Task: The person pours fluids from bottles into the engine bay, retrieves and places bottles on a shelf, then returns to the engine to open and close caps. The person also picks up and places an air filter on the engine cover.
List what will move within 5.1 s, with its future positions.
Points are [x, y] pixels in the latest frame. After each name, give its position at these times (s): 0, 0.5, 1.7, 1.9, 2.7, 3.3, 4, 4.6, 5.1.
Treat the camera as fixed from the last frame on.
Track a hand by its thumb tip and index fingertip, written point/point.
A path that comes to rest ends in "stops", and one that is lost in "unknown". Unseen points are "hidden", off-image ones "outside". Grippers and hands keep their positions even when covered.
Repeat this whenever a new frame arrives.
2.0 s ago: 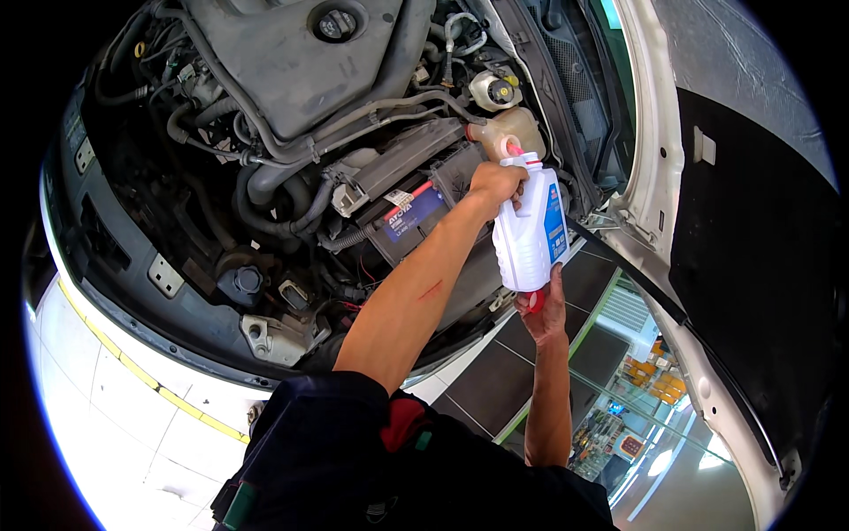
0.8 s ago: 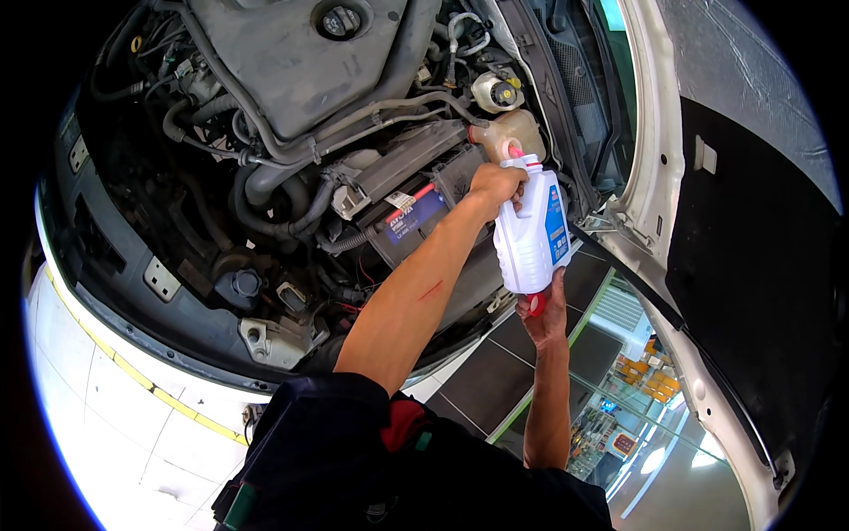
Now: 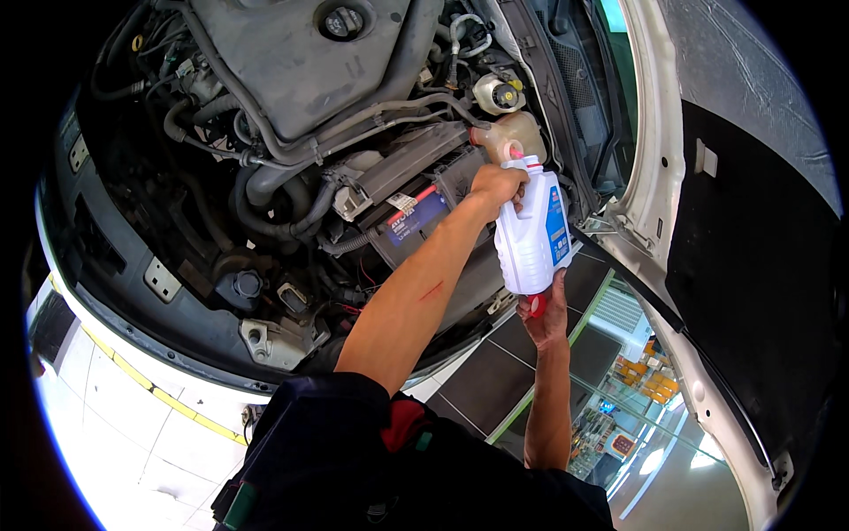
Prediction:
white plastic jug with blue label: [532, 228] [534, 230] [534, 228] [533, 228] [534, 226] [543, 251] [471, 370] [477, 369] [505, 107]
red screw cap: [536, 305] [537, 307] [538, 308] [537, 307] [533, 308] [516, 316] [553, 407] hidden hidden
left hand: [527, 179]/[524, 189] [528, 177]/[523, 187] [526, 174]/[520, 184] [524, 173]/[519, 183] [521, 177]/[517, 186] [560, 230]/[541, 235] [453, 405]/[451, 384] [458, 395]/[456, 374] [492, 149]/[491, 116]
right hand: [564, 270]/[534, 265] [567, 274]/[533, 267] [570, 275]/[536, 268] [569, 274]/[536, 267] [562, 273]/[534, 267] [544, 291]/[517, 284] [541, 396]/[556, 384] [521, 389]/[535, 373] [408, 414]/[407, 411]

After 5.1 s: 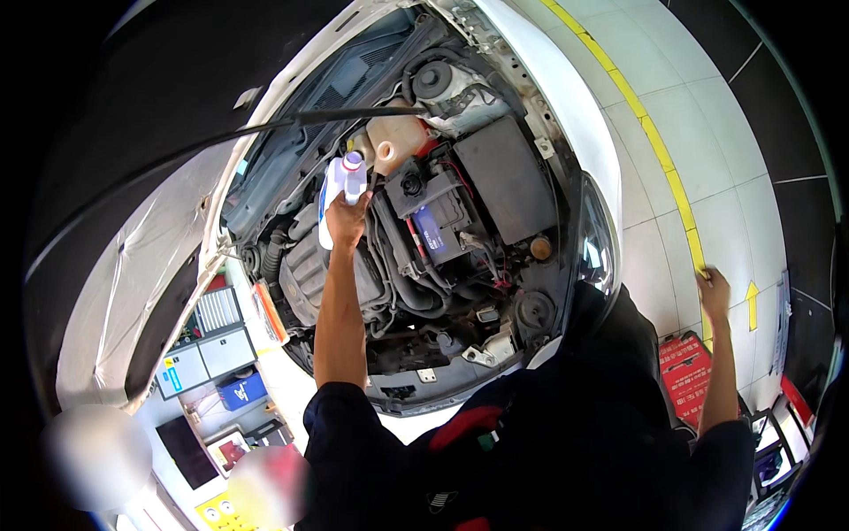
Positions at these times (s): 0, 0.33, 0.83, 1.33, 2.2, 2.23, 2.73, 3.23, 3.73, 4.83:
white plastic jug with blue label: [341, 199] [342, 199] [343, 188] [337, 192] [331, 187] [330, 187] [327, 181] [331, 165] [335, 167] [394, 290]
left hand: [370, 194]/[356, 193] [388, 185]/[366, 188] [393, 181]/[368, 184] [393, 183]/[370, 187] [391, 182]/[370, 182] [391, 182]/[369, 181] [388, 181]/[371, 179] [382, 174]/[380, 173] [389, 180]/[385, 177] [368, 305]/[374, 307]
right hand: [698, 275]/[702, 270] [718, 372]/[717, 378] [716, 379]/[713, 383] [719, 374]/[715, 376] [717, 363]/[713, 370] [717, 363]/[713, 370] [714, 365]/[711, 369] [711, 366]/[707, 371] [710, 365]/[708, 367] [648, 200]/[639, 190]

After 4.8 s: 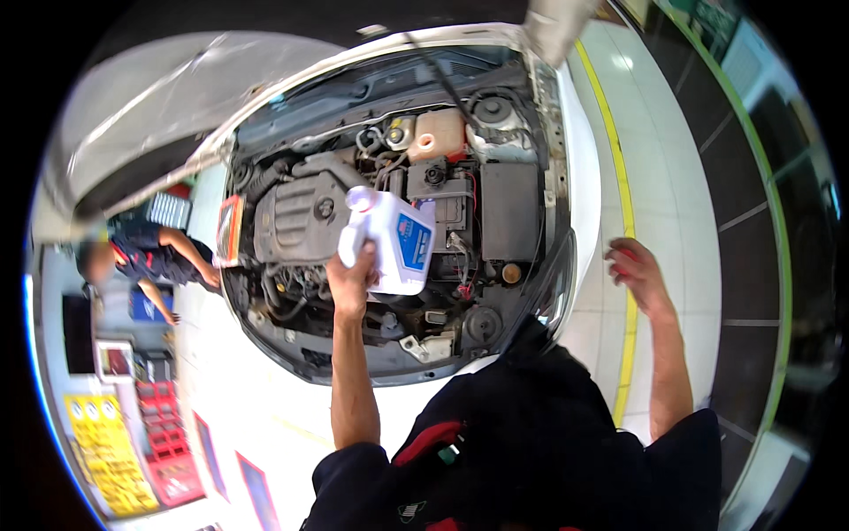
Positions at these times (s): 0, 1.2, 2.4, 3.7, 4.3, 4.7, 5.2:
white plastic jug with blue label: [391, 242] [443, 320] outside outside outside [682, 499] [699, 469]
red screw cap: [621, 262] [503, 306] outside outside outside [629, 521] [692, 492]
left hand: [364, 243]/[365, 249] [462, 360]/[452, 335] outside outside outside [647, 506]/[653, 506] [685, 473]/[696, 469]
right hand: [616, 255]/[611, 249] [504, 332]/[503, 310] outside outside outside outside/[627, 519] [683, 492]/[675, 482]

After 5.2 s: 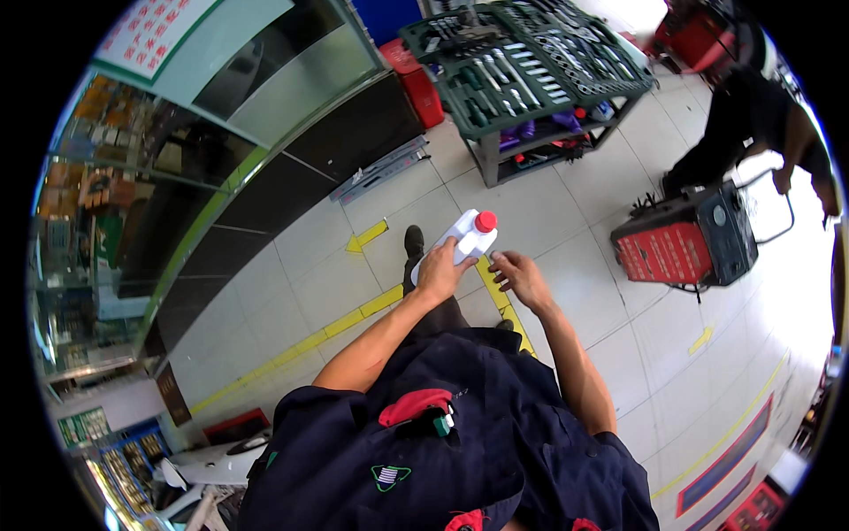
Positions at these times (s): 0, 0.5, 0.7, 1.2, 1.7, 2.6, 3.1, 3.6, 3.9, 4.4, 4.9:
white plastic jug with blue label: [459, 244] [436, 195] [444, 173] [441, 138] [415, 144] [451, 146] [450, 145] [433, 145] [404, 150] [412, 153] [412, 153]
red screw cap: [487, 222] [444, 169] [445, 149] [436, 123] [408, 137] [447, 128] [445, 127] [431, 126] [399, 143] [403, 137] [403, 137]
long grey wiper blade package: [386, 175] [386, 175] [386, 175] [386, 175] [386, 175] [399, 185] [372, 187] [359, 189] [345, 204] [353, 203] [353, 204]
long grey wiper blade package: [379, 165] [379, 165] [379, 165] [379, 165] [384, 175] [375, 185] [378, 180] [385, 171] [373, 183] [384, 175] [384, 175]
large purple jug: [582, 118] [582, 118] [582, 118] [582, 118] [582, 118] [582, 118] [582, 118] [582, 118] [582, 118] [582, 118] [571, 98]
left hand: [476, 262]/[461, 246] [401, 229]/[396, 220] [388, 231]/[383, 230] [409, 194]/[402, 174] [375, 198]/[368, 179] [400, 198]/[394, 184] [372, 198]/[367, 184] [349, 202]/[343, 191] [339, 212]/[334, 205] [345, 217]/[339, 201] [357, 215]/[352, 202]
right hand: [497, 251]/[492, 260] [443, 196]/[456, 202] [446, 175]/[460, 179] [445, 140]/[454, 138] [421, 150]/[426, 150] [457, 141]/[463, 139] [455, 139]/[462, 137] [439, 140]/[445, 140] [408, 160]/[412, 161] [486, 111]/[486, 112] [557, 100]/[561, 108]

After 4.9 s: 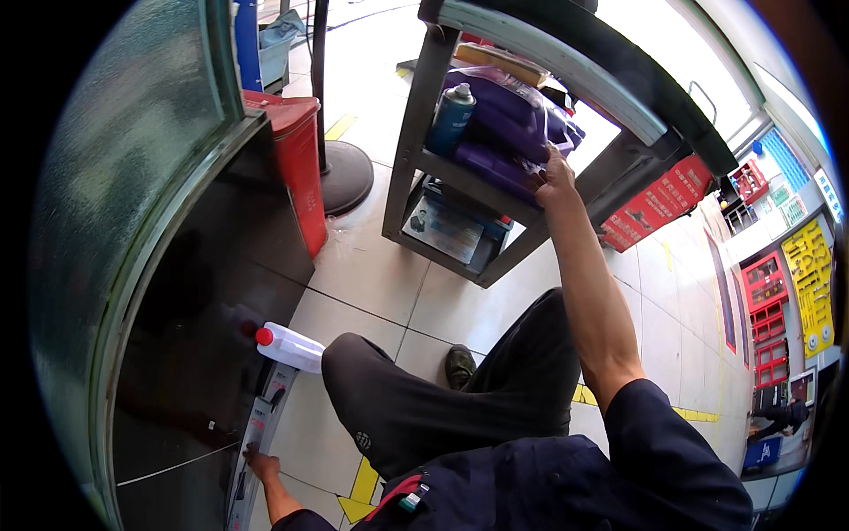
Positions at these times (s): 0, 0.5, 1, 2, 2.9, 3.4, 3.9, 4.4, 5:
long grey wiper blade package: [255, 451] [254, 454] [250, 458] [258, 455] [255, 457] [254, 463] [250, 463] [252, 456] [254, 470]
large purple jug: [504, 117] [512, 106] [504, 115] [320, 306] [314, 309] stops
small purple bottle: [499, 171] [499, 171] [499, 171] [499, 171] [515, 178] [347, 235] [320, 277] stops
right hand: [552, 135]/[547, 145] [571, 104]/[566, 105] [504, 108]/[514, 112] [345, 307]/[336, 294] [492, 165]/[479, 142] [391, 219]/[361, 193] [336, 287]/[314, 269] [531, 114]/[545, 104] [581, 150]/[587, 142]

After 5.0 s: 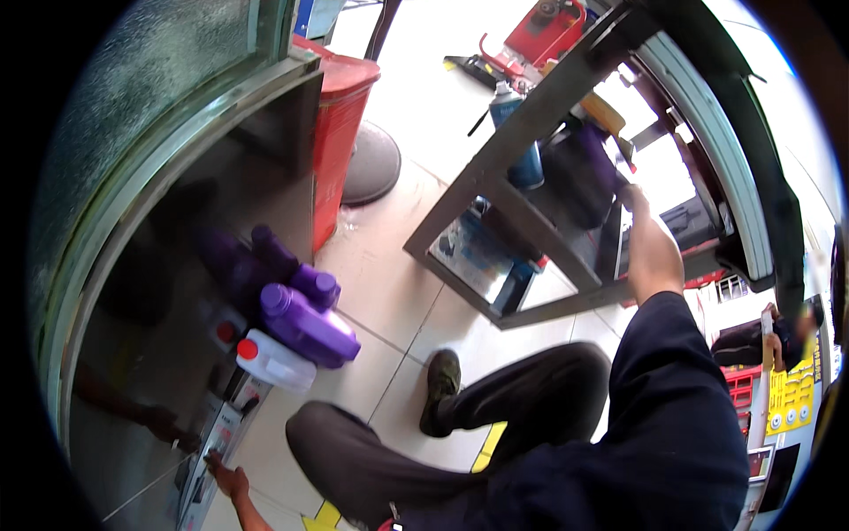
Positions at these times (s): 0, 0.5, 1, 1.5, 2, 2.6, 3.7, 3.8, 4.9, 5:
long grey wiper blade package: [210, 465] [206, 462] [206, 457] [200, 481] hidden hidden [283, 468] stops
small purple bottle: [604, 166] [566, 192] [450, 322] [359, 336] [423, 322] stops
black bottle with red cap: hidden hidden hidden hidden hidden [619, 182] [416, 374] [402, 376] [430, 365] [432, 360]
black bottle with red cap: hidden hidden hidden hidden hidden [503, 253] [327, 403] [325, 404] [350, 410] [350, 410]
left hand: [238, 468]/[209, 445] [228, 470]/[202, 448] [232, 466]/[202, 445] [228, 464]/[206, 453] [466, 307]/[476, 279] [450, 260]/[463, 245] [336, 392]/[314, 410] [336, 389]/[313, 408] [441, 378]/[403, 365] [445, 373]/[409, 363]
right hand: [627, 205]/[633, 197] [611, 216]/[608, 177] [479, 304]/[444, 298] [365, 321]/[340, 310] [576, 269]/[569, 267] [621, 188]/[623, 171] [417, 362]/[412, 341] [404, 364]/[401, 342] [435, 348]/[429, 333] [431, 339]/[434, 324]

